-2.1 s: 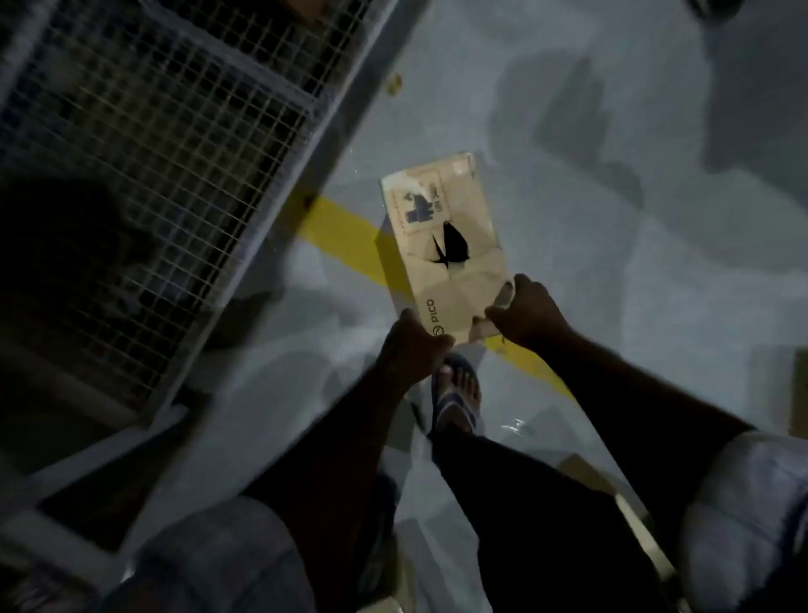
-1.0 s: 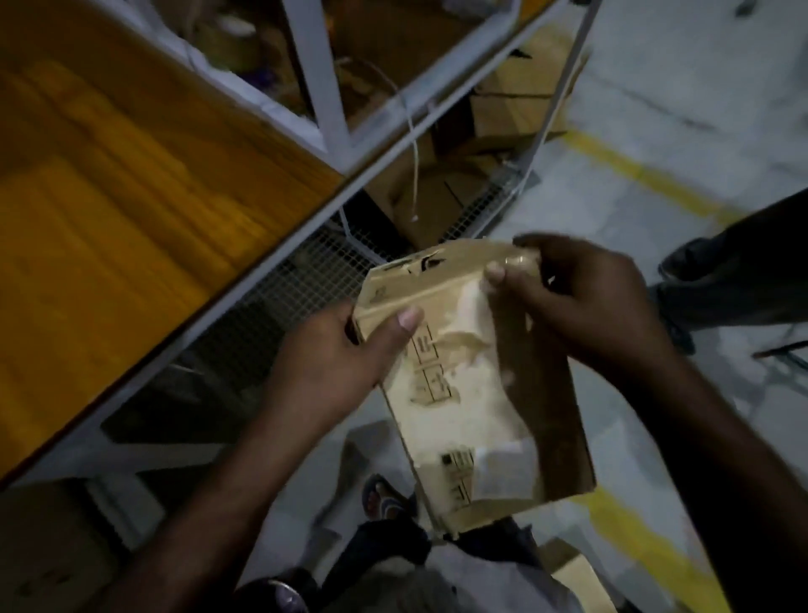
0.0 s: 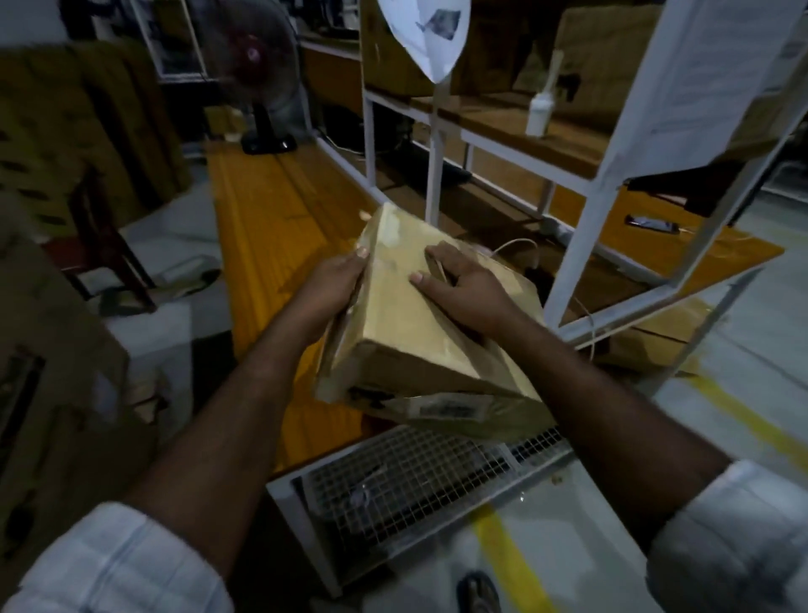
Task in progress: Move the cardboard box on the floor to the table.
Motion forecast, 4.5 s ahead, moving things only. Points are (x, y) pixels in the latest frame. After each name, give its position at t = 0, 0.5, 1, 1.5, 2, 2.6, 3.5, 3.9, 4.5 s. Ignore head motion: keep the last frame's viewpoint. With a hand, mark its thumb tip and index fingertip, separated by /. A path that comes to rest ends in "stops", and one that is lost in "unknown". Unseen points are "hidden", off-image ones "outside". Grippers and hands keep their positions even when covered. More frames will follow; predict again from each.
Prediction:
PICO cardboard box with a hole: (429, 335) (412, 318) (420, 258) (428, 224) (408, 234) (388, 232) (396, 212) stops
large barcode label with clear tape: (448, 407) (424, 397) (421, 312) (416, 245) (390, 232) (395, 223) (389, 221) (386, 225) (382, 223)
left hand: (368, 245)/(385, 260) (394, 403)/(365, 315) (393, 295)/(359, 261) (363, 213)/(341, 237) (375, 222)/(347, 236) (369, 214)/(362, 221) (367, 198)/(360, 199) (391, 212)/(386, 203) (385, 202)/(385, 201)
right hand: (415, 273)/(428, 245) (406, 319)/(399, 292) (430, 289)/(410, 273) (466, 185)/(459, 181) (426, 203)/(426, 211) (430, 204)/(433, 207) (399, 210)/(386, 184) (399, 191)/(385, 176) (387, 205)/(379, 186)

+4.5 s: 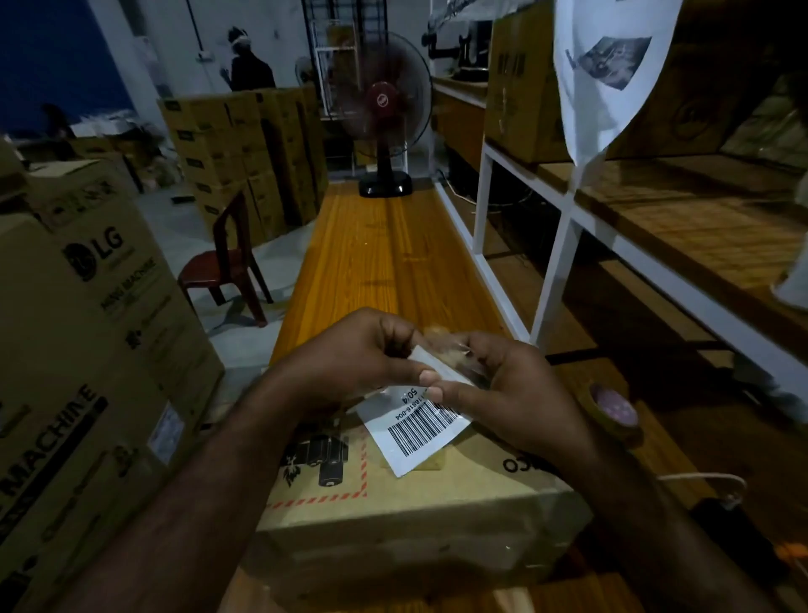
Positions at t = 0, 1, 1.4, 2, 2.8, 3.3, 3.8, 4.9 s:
PICO cardboard box with a hole: (417, 493) (417, 493) (417, 493) (417, 493) (417, 493) (417, 493) (417, 493) (392, 405)
large barcode label with clear tape: (417, 415) (419, 395) (320, 296) (365, 362) (359, 358) (366, 352) (314, 322) (315, 302)
left hand: (430, 375)/(434, 370) (415, 387)/(426, 366) (302, 306)/(307, 272) (333, 368)/(352, 335) (325, 371)/(343, 337) (327, 373)/(345, 339) (285, 314)/(286, 306) (288, 295)/(295, 272)
right hand: (431, 386)/(429, 341) (513, 328)/(456, 360) (448, 359)/(433, 360) (327, 551)/(352, 436) (333, 497)/(355, 390) (389, 421)/(420, 339) (344, 440)/(385, 348) (340, 426)/(354, 368)

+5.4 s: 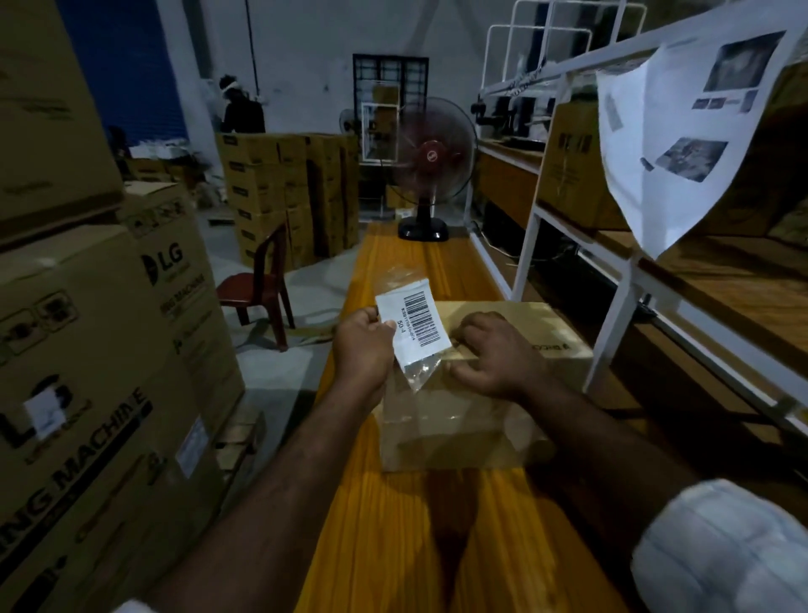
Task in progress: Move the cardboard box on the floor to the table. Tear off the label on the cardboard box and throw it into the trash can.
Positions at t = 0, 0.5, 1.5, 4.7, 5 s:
PICO cardboard box with a hole: (480, 383) (493, 350) stops
large barcode label with clear tape: (413, 324) (356, 342) outside outside outside
left hand: (390, 323)/(396, 314) (337, 346)/(341, 336) unknown
right hand: (448, 364)/(457, 343) (394, 326)/(391, 326) outside unknown

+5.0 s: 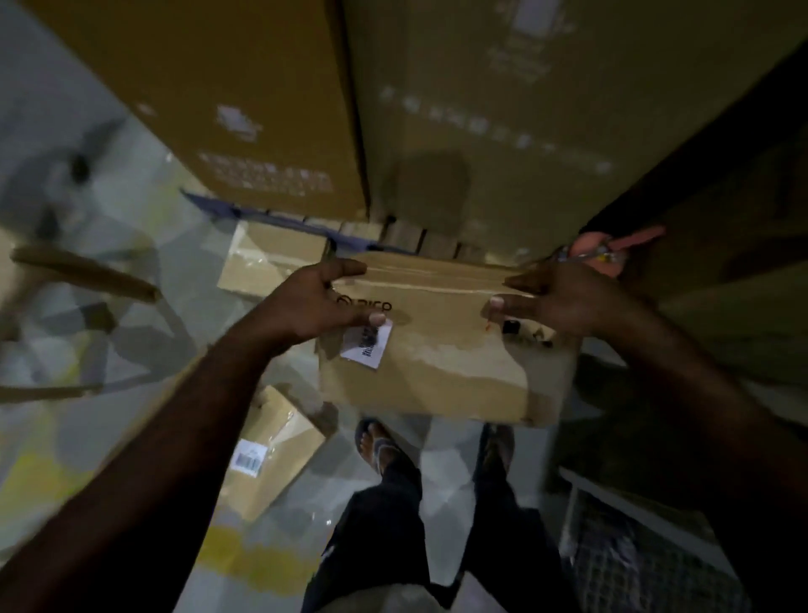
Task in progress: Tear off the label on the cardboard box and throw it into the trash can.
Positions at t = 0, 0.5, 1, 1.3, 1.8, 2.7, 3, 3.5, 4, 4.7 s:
PICO cardboard box with a scuffed patch: (444, 341) outside hidden hidden hidden hidden hidden hidden hidden hidden
small white barcode label: (366, 343) outside hidden hidden hidden hidden hidden hidden hidden hidden
left hand: (390, 318)/(370, 270) outside unknown
right hand: (486, 296)/(497, 282) outside unknown

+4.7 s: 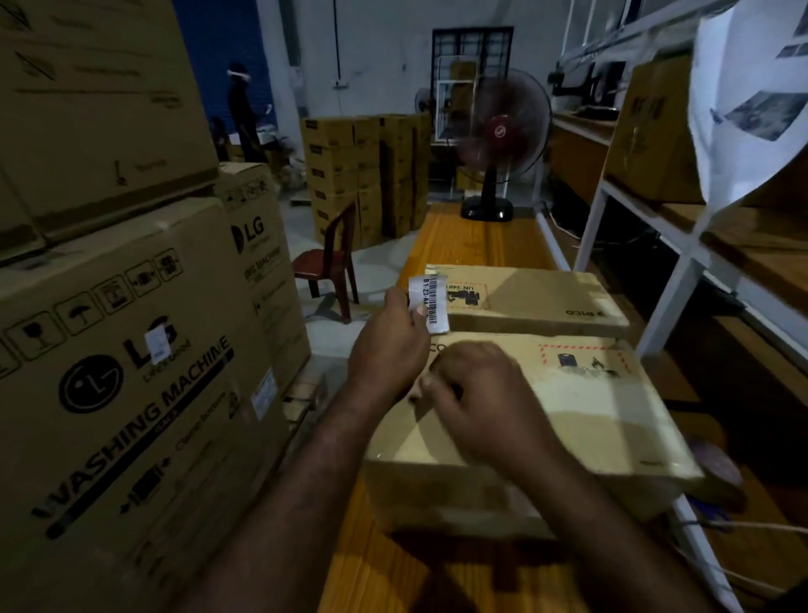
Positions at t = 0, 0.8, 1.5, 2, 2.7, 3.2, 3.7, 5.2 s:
PICO cardboard box with a scuffed patch: (530, 430) (530, 430) (530, 430) (530, 430) (530, 430) (490, 408) (494, 368) hidden
small white barcode label: (429, 303) (419, 296) (426, 298) (426, 298) (429, 298) (409, 296) (436, 310) outside
left hand: (424, 299)/(419, 304) (418, 297)/(420, 286) (418, 297)/(421, 288) (419, 297)/(420, 293) (424, 297)/(425, 292) (401, 299)/(413, 295) (430, 308)/(436, 303) outside
right hand: (424, 376)/(427, 389) (359, 468)/(402, 377) (383, 373)/(425, 349) (397, 381)/(442, 341) (402, 421)/(407, 379) (490, 426)/(503, 348) (491, 370)/(510, 318) outside

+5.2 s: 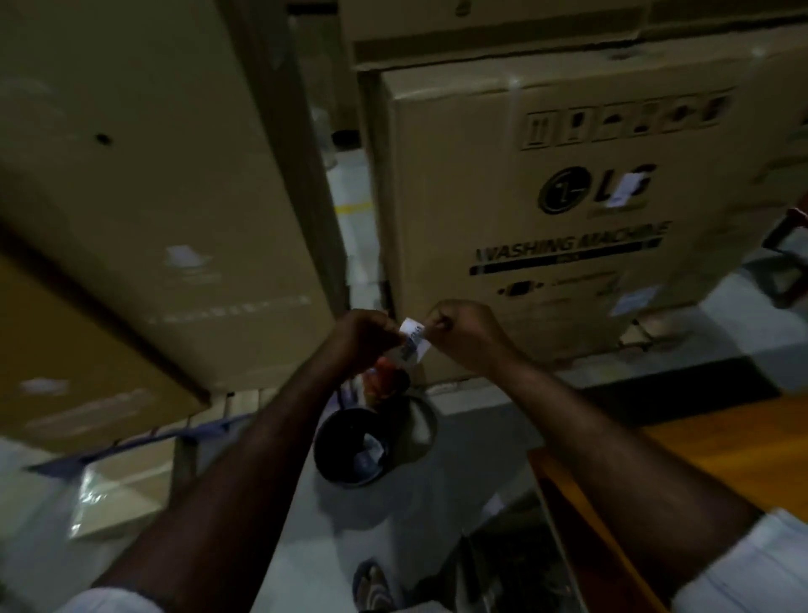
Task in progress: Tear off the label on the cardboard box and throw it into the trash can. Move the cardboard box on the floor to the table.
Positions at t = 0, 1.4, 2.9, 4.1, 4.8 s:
small white barcode label: (413, 337) (323, 431) hidden hidden hidden
long cardboard box with hazard diamond: hidden (134, 533) outside outside outside
left hand: (393, 338)/(395, 347) (315, 448)/(313, 454) outside outside outside
right hand: (432, 336)/(427, 342) (353, 432)/(354, 434) outside outside unknown

